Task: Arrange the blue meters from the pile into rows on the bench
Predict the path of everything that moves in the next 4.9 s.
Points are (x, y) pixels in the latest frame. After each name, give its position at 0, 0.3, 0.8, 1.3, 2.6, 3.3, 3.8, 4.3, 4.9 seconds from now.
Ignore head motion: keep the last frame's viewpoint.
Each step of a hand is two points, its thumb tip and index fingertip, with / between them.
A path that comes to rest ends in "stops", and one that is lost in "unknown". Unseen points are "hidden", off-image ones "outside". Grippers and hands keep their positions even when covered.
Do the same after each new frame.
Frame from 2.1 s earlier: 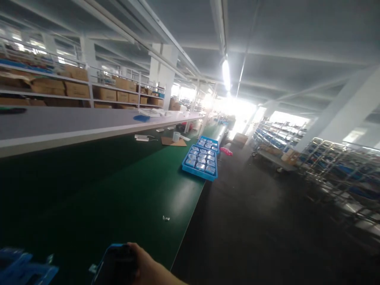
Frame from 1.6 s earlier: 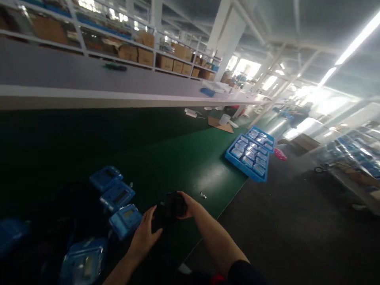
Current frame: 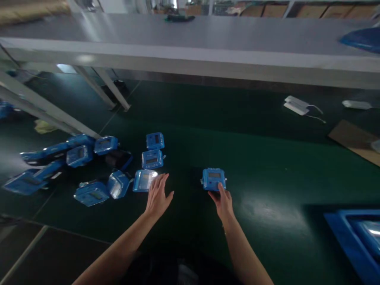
blue meter: (214, 180) (219, 173) (220, 172) (229, 175) (235, 175) (235, 175) (234, 177) (248, 170) (249, 169)
blue meter: (144, 180) (146, 181) (184, 182) (208, 172) (207, 172) (230, 168) stops
blue meter: (153, 159) (153, 159) (153, 159) (153, 159) (179, 170) (183, 165) (190, 168) (208, 167) (205, 165)
left hand: (170, 190)/(167, 174) (138, 189)/(147, 168) (179, 191)/(178, 165) (205, 183)/(205, 159) (179, 179)/(176, 158) (192, 172)/(186, 154) (191, 178)/(201, 160) (211, 178)/(218, 158) (159, 148)/(160, 130)
right hand: (219, 182)/(220, 187) (227, 177)/(226, 182) (220, 186)/(226, 166) (234, 186)/(231, 164) (207, 183)/(207, 159) (219, 188)/(221, 161) (219, 186)/(220, 163) (238, 178)/(236, 160) (235, 179)/(239, 156)

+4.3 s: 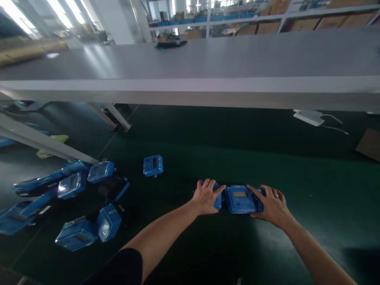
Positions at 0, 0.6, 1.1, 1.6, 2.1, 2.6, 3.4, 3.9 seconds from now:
blue meter: (153, 165) (158, 165) (184, 194) (180, 191) stops
blue meter: (109, 222) (109, 222) (109, 222) (109, 222) (106, 222) (113, 223) (171, 244) (203, 258)
blue meter: (77, 234) (77, 234) (77, 234) (77, 234) (83, 231) (93, 225) (141, 219) (157, 186)
left hand: (218, 212)/(225, 185) (157, 173)/(158, 152) (185, 209)/(184, 175) (170, 197)/(162, 176) (72, 231)/(78, 214) (77, 216)/(87, 211) (133, 233)/(141, 199) (151, 198)/(162, 171)
right hand: (252, 210)/(247, 185) (248, 214)/(251, 185) (214, 207)/(211, 180) (203, 201)/(207, 179) (102, 220)/(125, 204) (109, 226)/(129, 210) (157, 259)/(183, 225) (196, 274)/(218, 243)

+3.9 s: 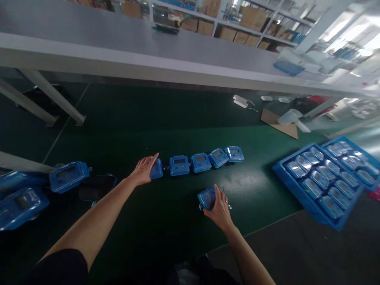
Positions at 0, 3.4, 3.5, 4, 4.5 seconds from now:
blue meter: (208, 198) (238, 173) (241, 171) (244, 172) (244, 172)
blue meter with black base: (97, 188) hidden (208, 206) (218, 192) (221, 190)
right hand: (206, 208)/(215, 185) (244, 181)/(240, 161) (244, 181)/(241, 162) (222, 201)/(229, 181) (241, 189)/(238, 191)

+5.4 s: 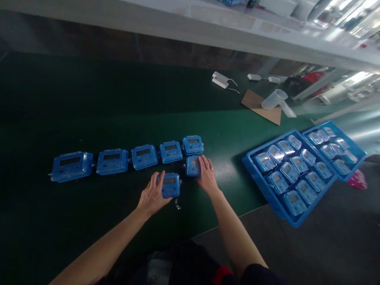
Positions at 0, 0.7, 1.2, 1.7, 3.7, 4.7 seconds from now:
blue meter with black base: (170, 185) (174, 175) stops
blue meter: outside outside outside (43, 226) (135, 187) hidden
blue meter: hidden outside outside hidden (20, 220) (107, 191)
left hand: (170, 195)/(164, 171) (125, 186)/(106, 171) outside (80, 222)/(61, 199) (32, 222)/(26, 198) outside

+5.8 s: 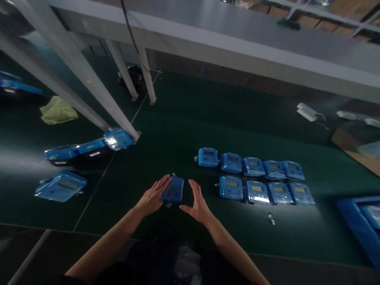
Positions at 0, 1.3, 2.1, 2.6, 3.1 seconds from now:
blue meter: (173, 190) (204, 186) stops
blue meter: (61, 187) (58, 185) (201, 227) (294, 254) (316, 233)
left hand: (161, 197)/(169, 177) (88, 183)/(39, 191) unknown

